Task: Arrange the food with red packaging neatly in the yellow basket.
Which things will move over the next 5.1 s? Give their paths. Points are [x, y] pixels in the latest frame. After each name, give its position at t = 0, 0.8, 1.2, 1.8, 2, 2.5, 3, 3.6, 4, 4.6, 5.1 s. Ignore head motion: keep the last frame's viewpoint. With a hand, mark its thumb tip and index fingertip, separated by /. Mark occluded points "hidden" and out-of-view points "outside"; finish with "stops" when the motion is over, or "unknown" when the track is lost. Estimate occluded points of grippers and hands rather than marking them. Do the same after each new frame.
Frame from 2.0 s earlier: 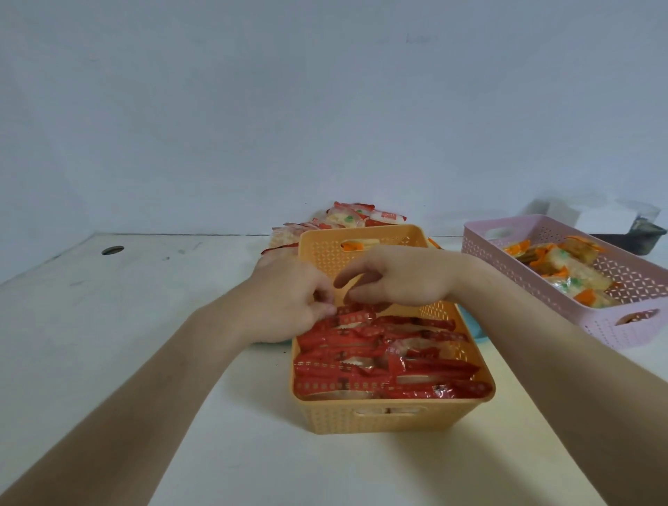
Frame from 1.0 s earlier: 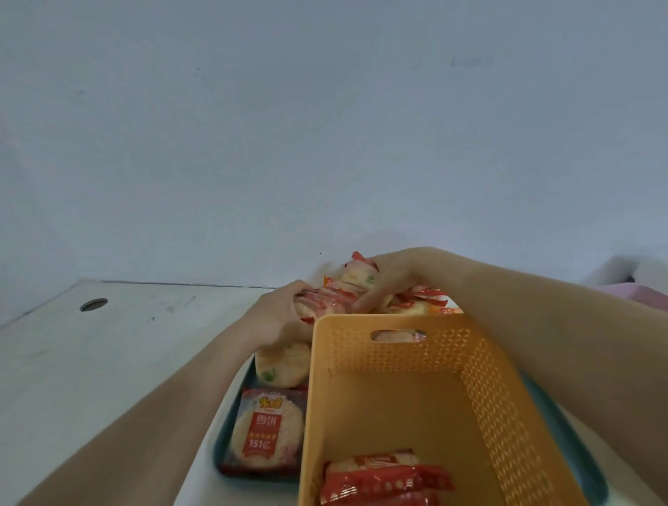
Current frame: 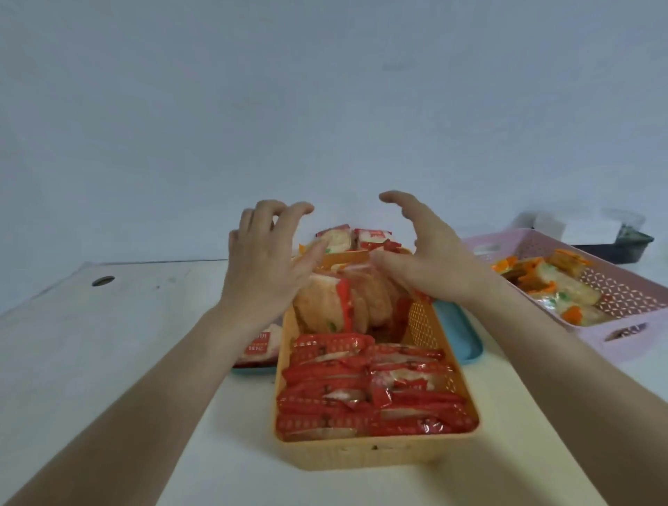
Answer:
red rice cracker packet: hidden [352, 294] [334, 272] [366, 278] [377, 300] [383, 322] [399, 339] stops
red rice cracker packet: hidden hidden hidden hidden hidden hidden hidden [346, 297] [350, 276] [335, 304] [337, 327]
left hand: [326, 241]/[313, 212] [357, 291]/[354, 280] [324, 235]/[322, 235] [344, 317]/[332, 245] [341, 314]/[350, 292] [356, 304]/[352, 314] [385, 331]/[362, 353] [331, 299]/[332, 276] [343, 316]/[334, 330] [331, 282]/[336, 259] [350, 313]/[344, 300]
right hand: [370, 250]/[377, 196] [359, 278]/[349, 264] [329, 310]/[335, 255] [372, 271]/[378, 240] [377, 301]/[374, 249] [365, 336]/[371, 324] [381, 333]/[400, 340] [362, 285]/[369, 282] [371, 279]/[379, 269] [349, 290]/[340, 283] [361, 297]/[360, 275]

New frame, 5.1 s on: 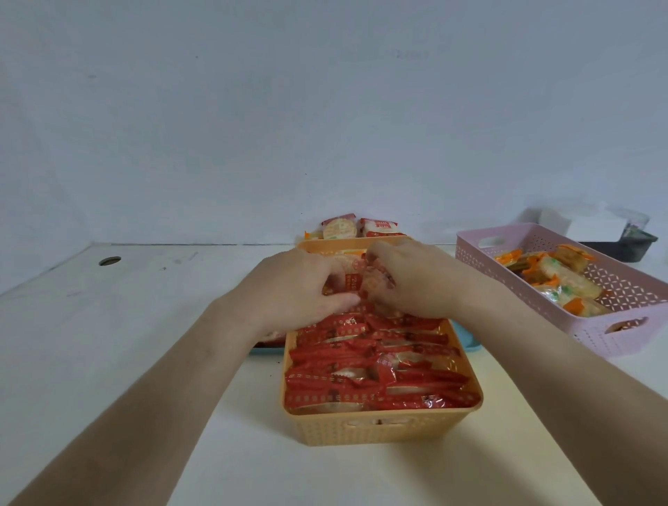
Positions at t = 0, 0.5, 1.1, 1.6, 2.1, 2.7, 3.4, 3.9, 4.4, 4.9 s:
red rice cracker packet: [360, 278] [367, 272] [336, 263] [331, 282] [324, 282] [324, 282] hidden hidden hidden hidden
red rice cracker packet: hidden hidden hidden hidden [324, 230] [322, 250] [315, 264] [327, 262] [328, 259] [331, 256]
red rice cracker packet: hidden hidden hidden hidden hidden hidden hidden [382, 284] [378, 290] [376, 252]
red rice cracker packet: hidden hidden [392, 296] [392, 296] [392, 296] [392, 296] [392, 296] [392, 296] [390, 293] [389, 282]
left hand: [358, 295]/[352, 284] [341, 290]/[352, 284] [340, 263]/[337, 236] [338, 281]/[333, 278] [327, 259]/[326, 267] [315, 266]/[330, 255] [321, 239]/[332, 250] [327, 271]/[338, 253] [368, 280]/[381, 264] [358, 227]/[367, 213]
right hand: [368, 281]/[368, 261] [375, 254]/[373, 260] [346, 263]/[336, 248] [333, 256]/[340, 255] [341, 253]/[341, 229] [324, 254]/[329, 231] [339, 261]/[316, 248] [378, 244]/[382, 246] [370, 270]/[369, 275] [397, 271]/[402, 271]

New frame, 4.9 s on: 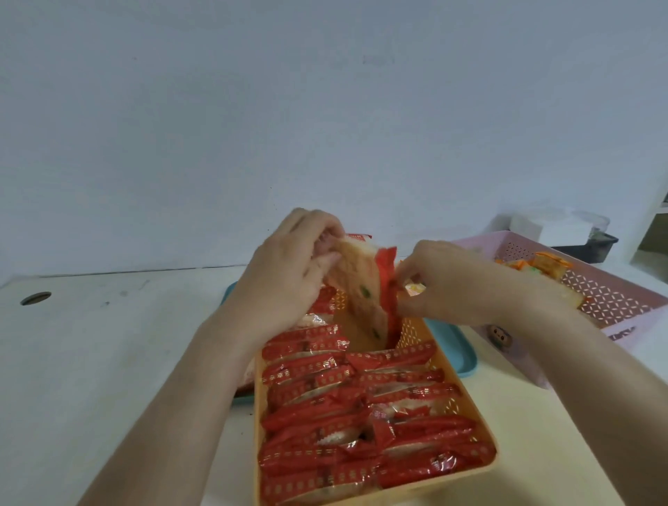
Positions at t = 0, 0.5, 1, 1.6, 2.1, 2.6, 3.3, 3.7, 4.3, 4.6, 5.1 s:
red rice cracker packet: [359, 280] [334, 220] [376, 309] [386, 338] [388, 338] [390, 335] [378, 340] stops
red rice cracker packet: [376, 313] [382, 264] [409, 239] [395, 301] [388, 315] [392, 315] [366, 320] [363, 325] [377, 328] stops
red rice cracker packet: [247, 376] [247, 376] [247, 376] [247, 376] [247, 376] [247, 376] [247, 376] [247, 376] [230, 366] [232, 303] [246, 253]
left hand: [337, 251]/[346, 235] [316, 191]/[319, 177] [398, 317]/[400, 279] [378, 327]/[388, 318] [386, 323]/[387, 319] [387, 312]/[370, 323] [328, 325]/[329, 310] [308, 315]/[327, 288] [222, 381]/[241, 342] [230, 312]/[222, 295] [263, 265]/[254, 250]
right hand: [383, 298]/[388, 297] [413, 236]/[404, 253] [426, 187]/[426, 216] [348, 270]/[352, 270] [368, 294]/[353, 298] [377, 299]/[360, 304] [382, 320]/[356, 319] [345, 316]/[333, 299] [391, 265]/[384, 246] [372, 309]/[379, 271] [337, 265]/[346, 229]

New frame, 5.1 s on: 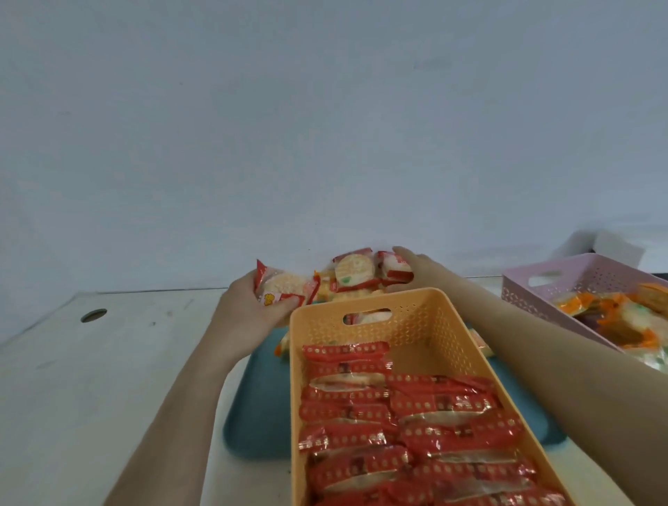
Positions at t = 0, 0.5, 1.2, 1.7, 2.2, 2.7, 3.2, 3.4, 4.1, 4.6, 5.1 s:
yellow perforated basket: [402, 412] [402, 412] [402, 412] [402, 412] [402, 412] [402, 412] [402, 412] [402, 412] [402, 412] [402, 424] [272, 394]
red rice cracker packet: [285, 288] [291, 270] [383, 315] [431, 309] [444, 362] [451, 390] [441, 397] [441, 397] [441, 397] [441, 397] hidden
small stack of red rice cracker packets: [395, 267] [400, 239] [444, 271] [501, 271] [494, 261] [459, 321] [419, 344] [415, 347] [403, 337] [417, 336] hidden
left hand: [304, 296]/[293, 279] [306, 270]/[303, 261] [393, 298]/[369, 254] [391, 298]/[387, 253] [405, 345]/[434, 324] [423, 362]/[437, 352] [396, 361]/[390, 366] [393, 366]/[390, 373] [405, 361]/[388, 339] [360, 390]/[340, 343] [160, 380]/[181, 307]
right hand: [382, 292]/[392, 250] [387, 255]/[409, 233] [423, 260]/[390, 257] [492, 290]/[493, 240] [487, 277]/[501, 214] [449, 339]/[415, 281] [402, 358]/[376, 311] [410, 353]/[397, 322] [394, 346]/[383, 305] [461, 345]/[450, 340] [323, 348]/[316, 375]

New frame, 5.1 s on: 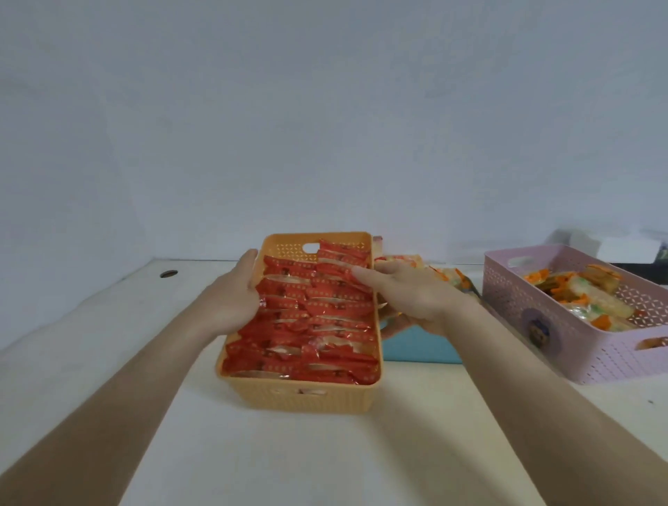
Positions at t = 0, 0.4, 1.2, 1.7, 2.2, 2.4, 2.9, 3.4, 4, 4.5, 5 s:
yellow perforated basket: [308, 321] [242, 342] [246, 339] stops
red rice cracker packet: [377, 246] [377, 246] [377, 246] [379, 244] [388, 231] [425, 244] [441, 241] [429, 210] [303, 229] [244, 256] [237, 259]
red rice cracker packet: hidden [379, 292] [395, 288] [438, 273] [443, 271] [450, 254] [453, 242] [442, 207] [308, 226] [246, 252] [237, 254]
left hand: [251, 285]/[261, 248] [228, 283]/[220, 300] [412, 308]/[390, 284] [368, 240]/[373, 235] [393, 239]/[378, 226] [432, 270]/[421, 228] [454, 267]/[435, 218] [429, 186]/[399, 155] [239, 244]/[263, 237] [239, 290]/[250, 286] [232, 276]/[236, 280]
right hand: [351, 266]/[344, 288] [268, 289]/[274, 301] [420, 281]/[405, 281] [441, 265]/[458, 235] [452, 250]/[460, 242] [466, 228]/[450, 234] [447, 226]/[439, 233] [433, 219]/[426, 201] [301, 229]/[305, 212] [253, 267]/[248, 245] [234, 266]/[242, 249]

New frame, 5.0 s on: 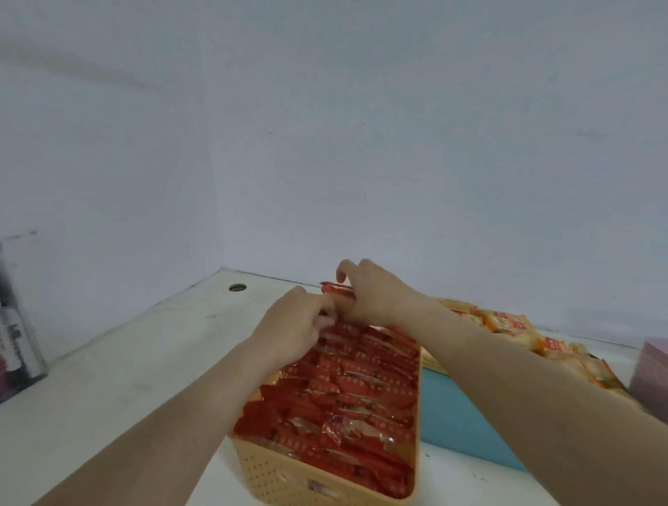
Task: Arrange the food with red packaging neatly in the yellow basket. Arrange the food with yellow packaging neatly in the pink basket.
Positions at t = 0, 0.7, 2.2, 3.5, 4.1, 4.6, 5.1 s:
yellow perforated basket: [336, 409] [336, 409] [336, 409] [336, 409] [317, 383] [298, 358] [311, 352]
red rice cracker packet: [338, 298] [337, 316] [383, 319] [337, 330] hidden hidden hidden
red rice cracker packet: [341, 293] [340, 309] [385, 311] [341, 324] hidden hidden hidden
left hand: [327, 316]/[334, 323] [324, 313]/[320, 321] [376, 308]/[375, 316] [350, 364]/[339, 329] [281, 345]/[281, 331] [255, 310]/[265, 313] [456, 378]/[468, 383]
right hand: [333, 306]/[340, 285] [348, 297]/[344, 296] [400, 299]/[392, 297] [357, 338]/[382, 310] [355, 350]/[354, 364] [326, 330]/[319, 324] [480, 372]/[472, 347]

